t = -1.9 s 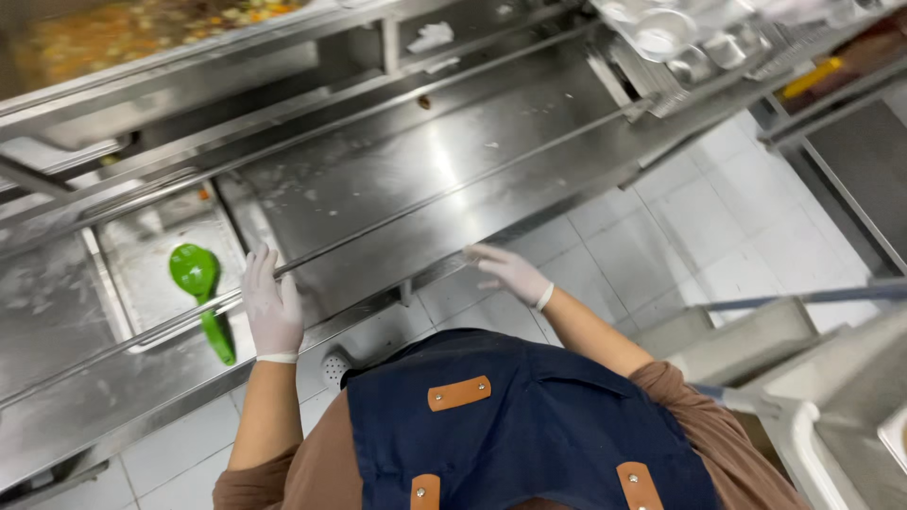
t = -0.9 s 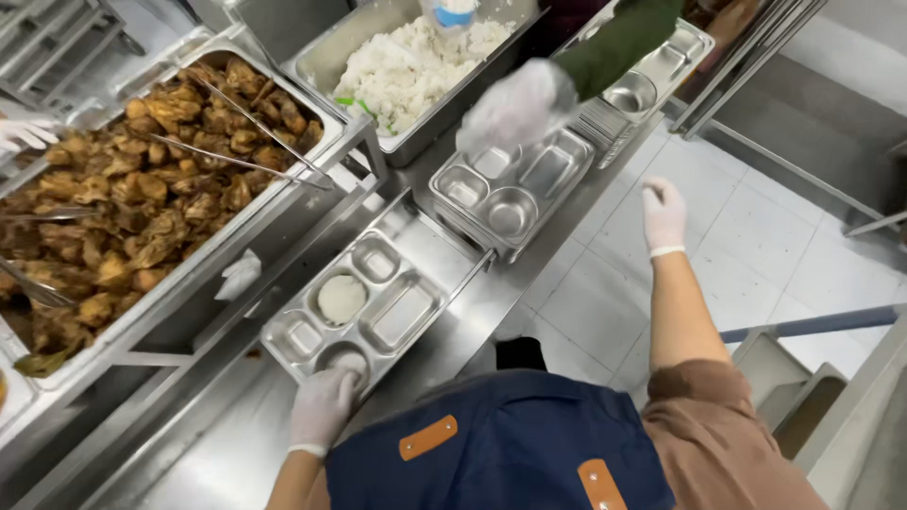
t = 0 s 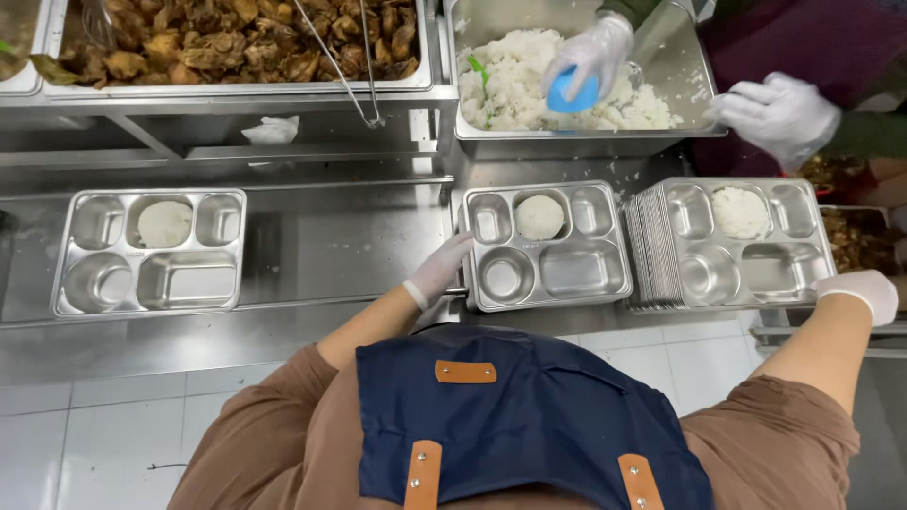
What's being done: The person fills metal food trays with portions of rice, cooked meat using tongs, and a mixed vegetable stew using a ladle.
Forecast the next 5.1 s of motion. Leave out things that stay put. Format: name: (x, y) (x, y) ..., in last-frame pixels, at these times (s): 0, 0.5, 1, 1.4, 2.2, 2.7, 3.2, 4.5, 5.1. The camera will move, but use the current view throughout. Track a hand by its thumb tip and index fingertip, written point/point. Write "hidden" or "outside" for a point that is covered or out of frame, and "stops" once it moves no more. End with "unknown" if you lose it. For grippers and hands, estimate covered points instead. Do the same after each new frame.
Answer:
metal tongs: (347, 64) (347, 64) (347, 64) (347, 64) (347, 64) (347, 64) (347, 64) (270, 76) (248, 74)
steel compartment tray: (152, 252) (152, 252) (152, 252) (152, 252) outside outside (7, 280) (16, 265) outside
steel compartment tray: (546, 245) (547, 246) (399, 244) (250, 257) (164, 253) stops
steel compartment tray: (744, 241) (722, 240) (695, 239) (479, 243) (337, 242) stops
left hand: (470, 243)/(473, 234) (499, 241)/(483, 240) (336, 232)/(347, 227) (188, 247)/(196, 256) outside outside (60, 292)/(53, 284) (70, 277)/(76, 270) (54, 276)/(63, 268)

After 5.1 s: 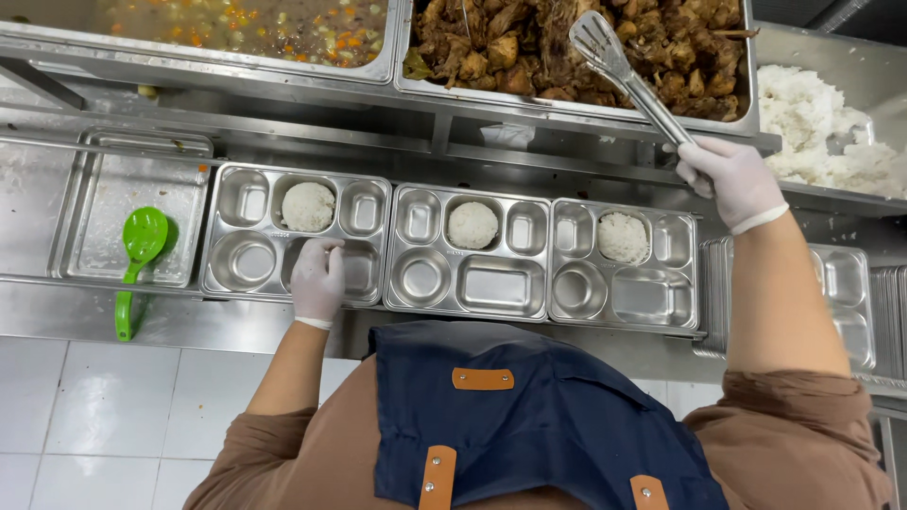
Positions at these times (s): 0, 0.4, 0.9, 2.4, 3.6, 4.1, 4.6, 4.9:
metal tongs: (641, 93) (418, 237) (593, 89) (657, 205) (768, 89) (712, 311) (694, 312) (772, 305)
steel compartment tray: (296, 235) (296, 235) (296, 235) (296, 235) (296, 235) (296, 235) (224, 239) hidden
steel compartment tray: (469, 252) (469, 252) (469, 252) (469, 252) (469, 252) (469, 252) (405, 255) (290, 254)
steel compartment tray: (625, 265) (625, 265) (625, 265) (625, 265) (625, 265) (625, 265) (519, 256) (392, 247)
piece of cooked meat: hidden (344, 235) (345, 274) (345, 274) (345, 274) (345, 274) (345, 274) hidden
piece of cooked meat: hidden hidden hidden hidden hidden (698, 278) (739, 380) (739, 380)
left hand: (333, 251)/(339, 244) (244, 258)/(260, 225) (257, 261)/(271, 232) (430, 281)/(440, 260) (430, 281)/(440, 262) (527, 314)/(539, 298) (467, 293)/(455, 285) (550, 271)/(525, 261)
right hand: (681, 156)/(696, 177) (475, 253)/(475, 236) (624, 149)/(649, 127) (702, 258)/(712, 236) (789, 125)/(797, 149) (756, 350)/(760, 337) (721, 373)/(736, 347) (793, 374)/(799, 350)

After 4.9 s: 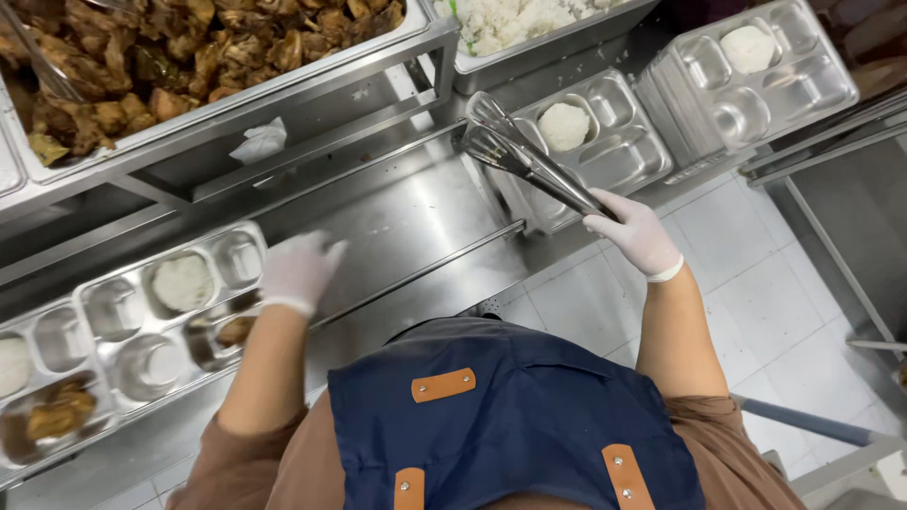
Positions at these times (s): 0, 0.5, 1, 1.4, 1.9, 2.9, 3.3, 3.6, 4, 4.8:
metal tongs: (539, 166) (602, 140) (500, 0) outside (448, 226) (723, 214) (805, 185) (815, 154) (857, 94) outside
steel compartment tray: (181, 315) (7, 409) stops
steel compartment tray: (584, 149) (572, 151) (542, 150) (358, 238) (342, 243) (224, 303) stops
steel compartment tray: (762, 71) (762, 71) (762, 71) (762, 71) (762, 71) (762, 71) (733, 76) (729, 65) (677, 74) (386, 228)
piece of cooked meat: hidden hidden hidden hidden (361, 236) (266, 325) stops
left hand: (349, 248)/(330, 250) (484, 127)/(478, 124) (458, 128)/(459, 128) (274, 239)/(262, 240) (266, 245)/(242, 245) (641, 113)/(636, 107) (654, 39)/(659, 39) (666, 33)/(649, 28) (586, 36)/(573, 51) (303, 209)/(294, 208)
right hand: (579, 217)/(582, 192) (666, 176)/(661, 152) (560, 38)/(571, 11) outside/(464, 16) (480, 233)/(485, 218) (806, 238)/(784, 213) (881, 230)/(867, 209) (886, 199)/(869, 190) (869, 181)/(851, 181) outside

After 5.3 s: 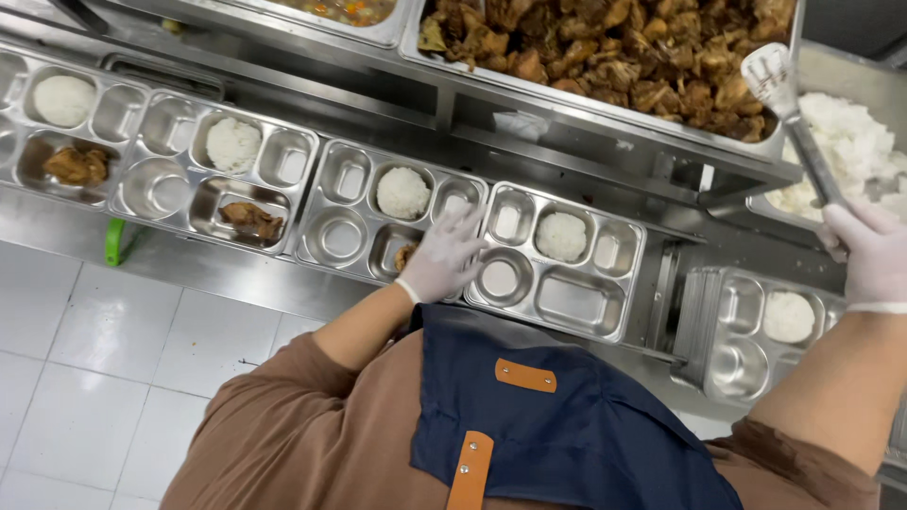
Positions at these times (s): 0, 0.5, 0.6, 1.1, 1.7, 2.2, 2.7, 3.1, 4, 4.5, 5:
green plastic ladle: (115, 241) (115, 241) (141, 223) (159, 225) outside outside outside outside outside outside outside
metal tongs: (801, 142) (690, 286) (739, 231) (766, 71) hidden hidden outside stops
left hand: (478, 260)/(484, 246) (150, 248)/(110, 228) (171, 241)/(145, 230) (161, 224)/(146, 228) (41, 299)/(45, 308) outside outside (16, 149)/(6, 166) (29, 154)/(34, 163) (21, 148)/(27, 160) outside
right hand: (827, 219)/(837, 241) (746, 327)/(745, 312) (794, 288)/(782, 270) (770, 139)/(810, 124) (128, 227)/(104, 212) (86, 20)/(80, 18) outside outside outside outside outside

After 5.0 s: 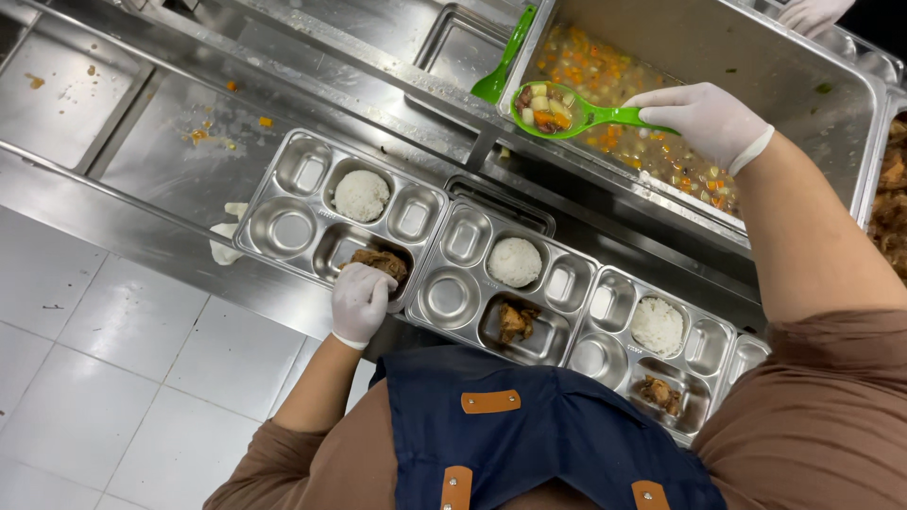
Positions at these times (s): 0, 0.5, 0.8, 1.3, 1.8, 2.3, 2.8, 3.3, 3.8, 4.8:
green plastic ladle: (581, 113) (471, 207) (455, 199) (412, 123) (626, 62) (581, 127) (613, 111) (656, 130) (636, 258) (615, 182)
steel compartment tray: (342, 217) (330, 220) (331, 225) (222, 174) (90, 57) hidden hidden hidden hidden hidden
steel compartment tray: (503, 283) (503, 283) (503, 283) (503, 283) (503, 283) (503, 283) (503, 283) (503, 283) (507, 287) (331, 208)
left hand: (380, 277)/(391, 289) (315, 267)/(324, 260) (319, 248)/(317, 254) (190, 187)/(191, 182) (281, 195)/(275, 171) (320, 208)/(320, 188) (314, 208)/(318, 191) (311, 208)/(320, 192) (435, 272)/(450, 257) (324, 238)/(316, 237)
right hand: (644, 116)/(621, 114) (516, 211)/(505, 197) (488, 195)/(479, 190) (473, 137)/(455, 132) (676, 79)/(662, 79) (612, 118)/(596, 120) (663, 116)/(641, 118) (716, 146)/(693, 146) (686, 274)/(672, 268) (659, 213)/(647, 198)

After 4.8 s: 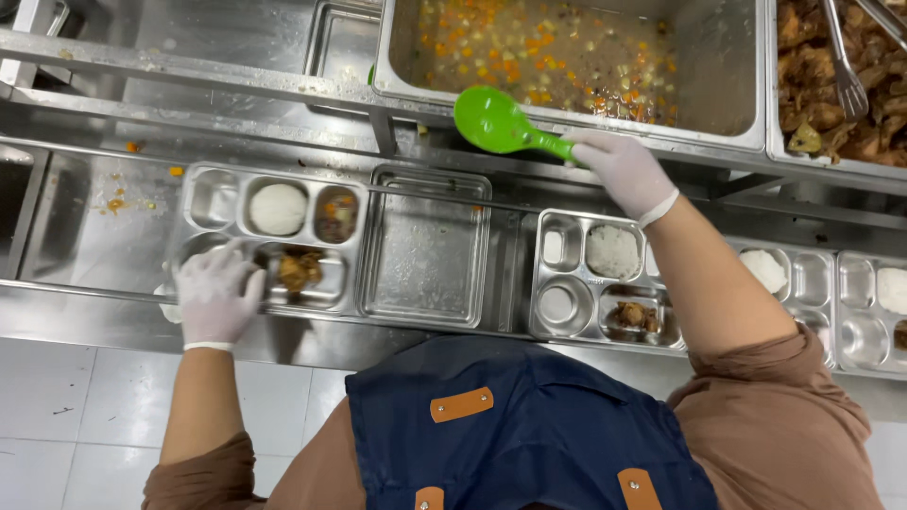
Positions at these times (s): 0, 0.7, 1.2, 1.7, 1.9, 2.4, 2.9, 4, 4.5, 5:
green plastic ladle: (522, 130) (506, 97) (509, 78) (545, 79) (567, 85) (614, 205) (580, 230) (709, 281) (583, 75) (495, 36)
steel compartment tray: (269, 238) (85, 214) (85, 214) (85, 214) (85, 214) (85, 214) (85, 214) hidden hidden hidden
steel compartment tray: (609, 279) (610, 283) (553, 276) (485, 268) (481, 268) (483, 267) (477, 263) (150, 230) (99, 218) (99, 218)
steel compartment tray: (772, 295) (772, 295) (772, 295) (772, 295) (772, 295) (772, 295) (772, 295) (733, 299) (466, 263) (433, 255)
left hand: (264, 270)/(255, 271) (528, 295)/(541, 285) (473, 295)/(483, 280) (407, 291)/(416, 274) (404, 292)/(413, 274) (422, 302)/(432, 286) (472, 327)/(473, 309) (156, 280)/(154, 269) (352, 271)/(365, 255) (349, 264)/(354, 254)
right hand: (572, 147)/(559, 136) (541, 77)/(528, 90) (555, 67)/(540, 75) (602, 71)/(581, 78) (628, 80)/(606, 90) (667, 206)/(650, 203) (612, 252)/(608, 245) (743, 299)/(730, 299) (634, 91)/(621, 90) (532, 34)/(526, 50)

